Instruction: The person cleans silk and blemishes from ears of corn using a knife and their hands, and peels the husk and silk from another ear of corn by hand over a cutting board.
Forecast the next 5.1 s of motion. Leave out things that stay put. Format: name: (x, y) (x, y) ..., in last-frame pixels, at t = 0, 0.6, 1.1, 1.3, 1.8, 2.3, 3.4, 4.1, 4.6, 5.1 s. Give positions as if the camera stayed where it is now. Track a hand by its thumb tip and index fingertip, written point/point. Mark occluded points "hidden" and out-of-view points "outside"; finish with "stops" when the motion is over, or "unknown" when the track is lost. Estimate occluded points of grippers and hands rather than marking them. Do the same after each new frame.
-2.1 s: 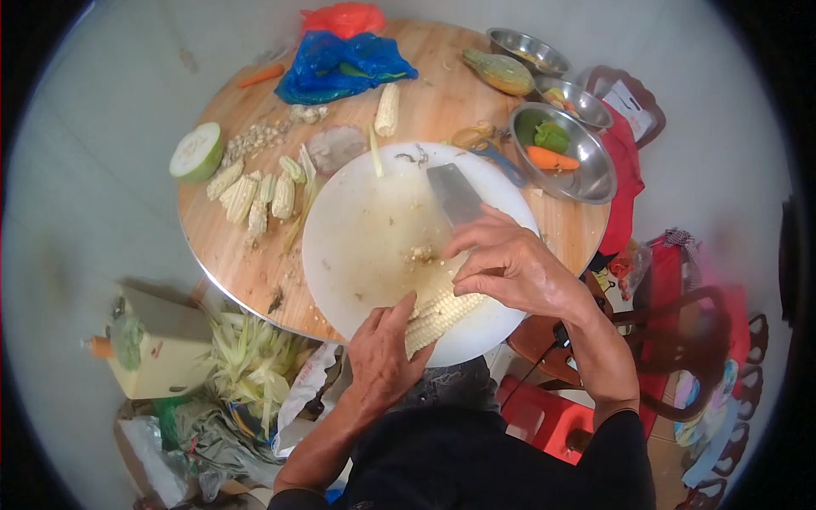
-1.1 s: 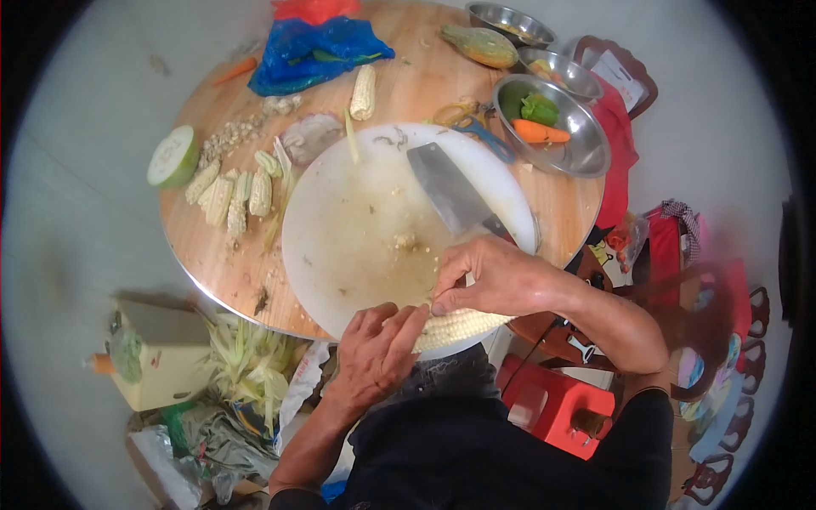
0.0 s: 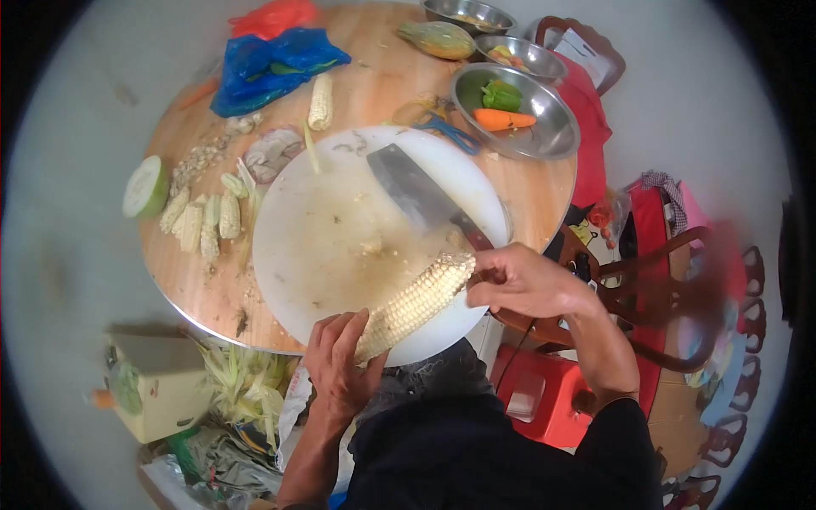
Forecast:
husked pale ear of corn: (413, 307) (397, 287) (380, 278) (390, 280) (387, 266) (374, 274) (352, 261) (366, 117) (358, 96) (351, 104)
left hand: (381, 345)/(365, 312) (385, 333)/(345, 303) (382, 330)/(332, 298) (389, 330)/(341, 296) (379, 320)/(360, 290) (341, 295)/(388, 290) (331, 276)/(373, 261) (299, 257)/(321, 283) (267, 346)/(266, 349) (303, 410)/(303, 407)
right hand: (467, 293)/(469, 295) (439, 296)/(448, 288) (443, 299)/(436, 293) (443, 250)/(437, 247) (417, 257)/(422, 254) (417, 243)/(415, 231) (377, 345)/(389, 300) (360, 131)/(377, 149) (341, 105)/(366, 121) (405, 178)/(406, 174)

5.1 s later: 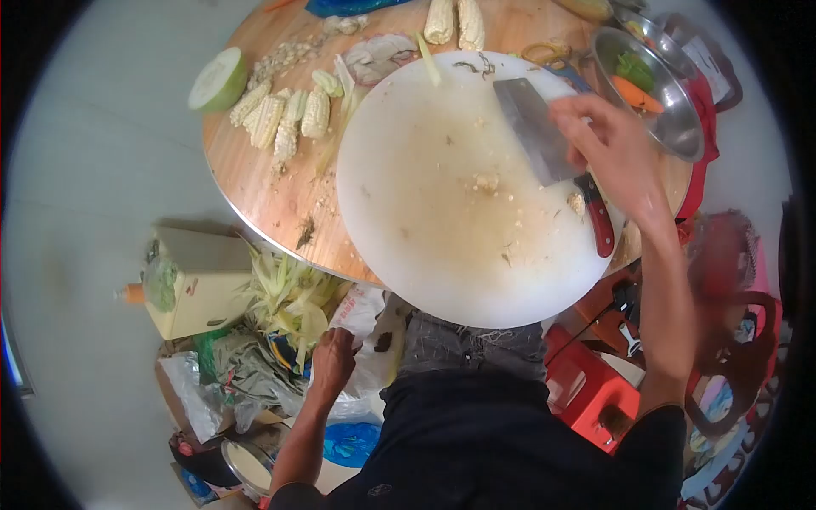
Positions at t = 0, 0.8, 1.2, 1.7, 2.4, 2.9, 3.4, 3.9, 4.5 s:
ear of corn with green husk: hidden hidden hidden hidden (337, 355) (450, 263) (493, 202) (493, 245) (475, 272)
left hand: (347, 342)/(348, 339) (406, 331)/(407, 323) (395, 320)/(393, 311) (409, 303)/(405, 293) (351, 365)/(337, 327) (487, 287)/(449, 237) (397, 138)/(409, 148) (251, 237)/(227, 222) (481, 313)/(482, 256)
right hand: (562, 115)/(554, 113) (607, 210)/(598, 204) (606, 204)/(596, 200) (610, 224)/(602, 221) (540, 307)/(529, 300) (496, 277)/(500, 233) (519, 257)/(497, 251) (533, 293)/(505, 292) (605, 235)/(547, 245)

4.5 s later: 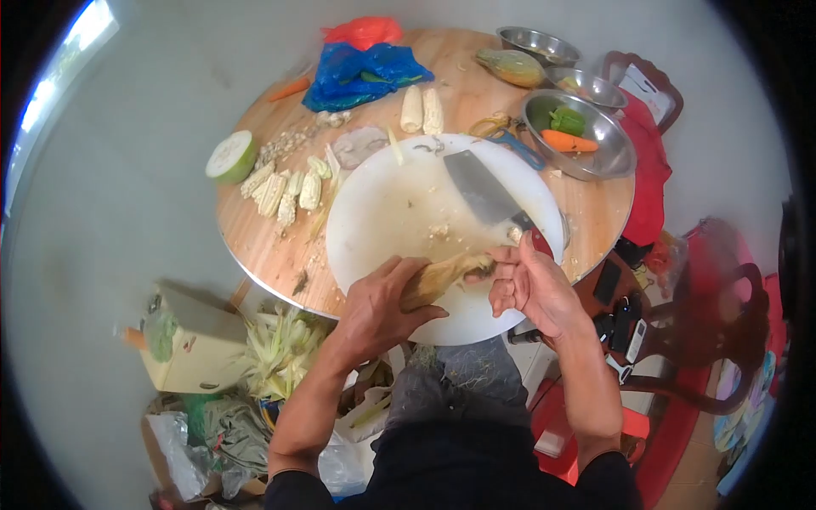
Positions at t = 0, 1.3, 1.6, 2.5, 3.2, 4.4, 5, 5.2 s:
ear of corn with green husk: (427, 283) (445, 278) (433, 260) (367, 246) (396, 245) (366, 236) (349, 244) (355, 239)
left hand: (437, 317)/(430, 270) (454, 291)/(448, 245) (436, 284)/(420, 226) (332, 206)/(366, 200) (344, 246)/(381, 192) (369, 236)/(369, 217) (323, 208)/(348, 208) (376, 240)/(364, 205)
right hand: (519, 233)/(480, 256) (461, 267)/(473, 271) (453, 294)/(465, 298) (447, 360)/(451, 358) (419, 229)/(414, 215) (428, 236)/(412, 235) (409, 345)/(405, 345) (421, 295)/(410, 281)

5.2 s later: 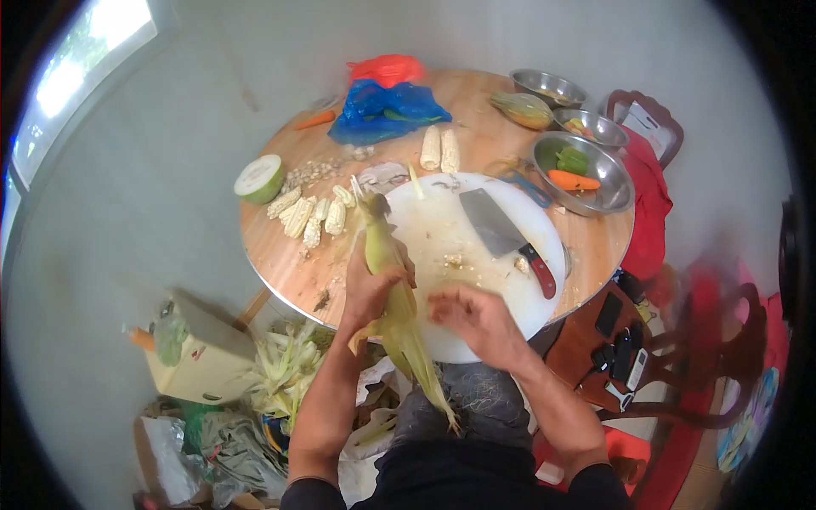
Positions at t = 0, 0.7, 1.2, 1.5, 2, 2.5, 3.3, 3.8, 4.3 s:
ear of corn with green husk: (384, 258) (420, 265) (421, 262) (420, 255) (399, 264) (333, 243) (407, 259) (437, 261) (429, 258)
left hand: (404, 259)/(393, 230) (450, 281)/(431, 229) (432, 267)/(430, 232) (419, 258)/(417, 225) (379, 227)/(387, 226) (301, 198)/(311, 202) (431, 275)/(404, 222) (469, 279)/(441, 216) (432, 245)/(435, 236)
right hand: (439, 308)/(430, 297) (441, 246)/(441, 247) (459, 250)/(447, 254) (456, 244)/(445, 238) (490, 269)/(475, 296) (473, 335)/(460, 360) (418, 262)/(423, 249) (462, 255)/(450, 245) (452, 254)/(445, 249)

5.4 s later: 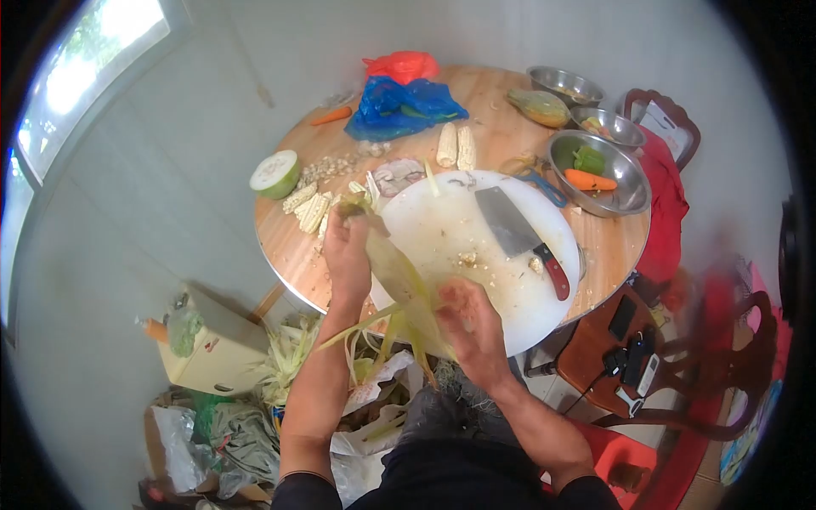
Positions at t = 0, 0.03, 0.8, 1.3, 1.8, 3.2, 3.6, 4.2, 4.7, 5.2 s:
ear of corn with green husk: (389, 261) (390, 261) (427, 260) (451, 271) (447, 259) (390, 227) (421, 241) (437, 249) (400, 240) (368, 238)
left hand: (359, 217)/(359, 204) (361, 216)/(361, 201) (454, 290)/(436, 242) (463, 291)/(452, 251) (448, 272)/(443, 243) (400, 234)/(393, 211) (436, 282)/(417, 230) (443, 280)/(433, 231) (380, 230)/(395, 216) (342, 218)/(364, 202)
right hand: (452, 302)/(447, 289) (441, 301)/(444, 284) (438, 254)/(445, 238) (474, 243)/(466, 242) (479, 242)/(469, 239) (436, 341)/(417, 332) (455, 254)/(451, 237) (476, 235)/(464, 237) (480, 256)/(466, 247) (442, 323)/(435, 313)

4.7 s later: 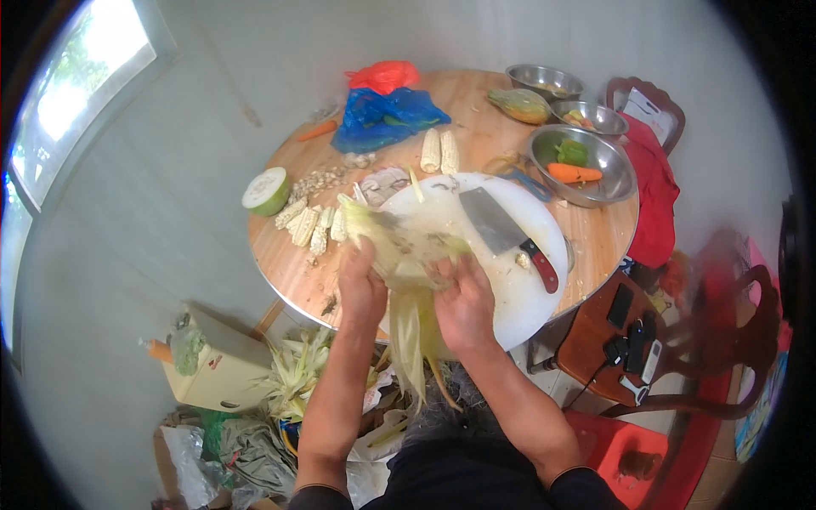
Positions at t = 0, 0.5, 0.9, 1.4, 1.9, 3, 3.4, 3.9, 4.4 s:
ear of corn with green husk: (383, 246) (352, 246) (397, 251) (416, 262) (425, 284) (409, 275) (408, 278) (385, 265) (379, 270)
left hand: (363, 238)/(378, 223) (327, 229)/(348, 213) (408, 273)/(397, 235) (428, 281)/(420, 238) (426, 285)/(436, 246) (412, 284)/(413, 252) (393, 266)/(410, 238) (368, 251)/(388, 232) (352, 259)/(372, 226)
right hand: (461, 255)/(447, 247) (429, 323)/(422, 314) (433, 281)/(451, 234) (453, 247)/(455, 248) (470, 298)/(457, 295) (442, 329)/(443, 323) (448, 272)/(454, 266) (430, 333)/(434, 327) (393, 332)/(396, 314)

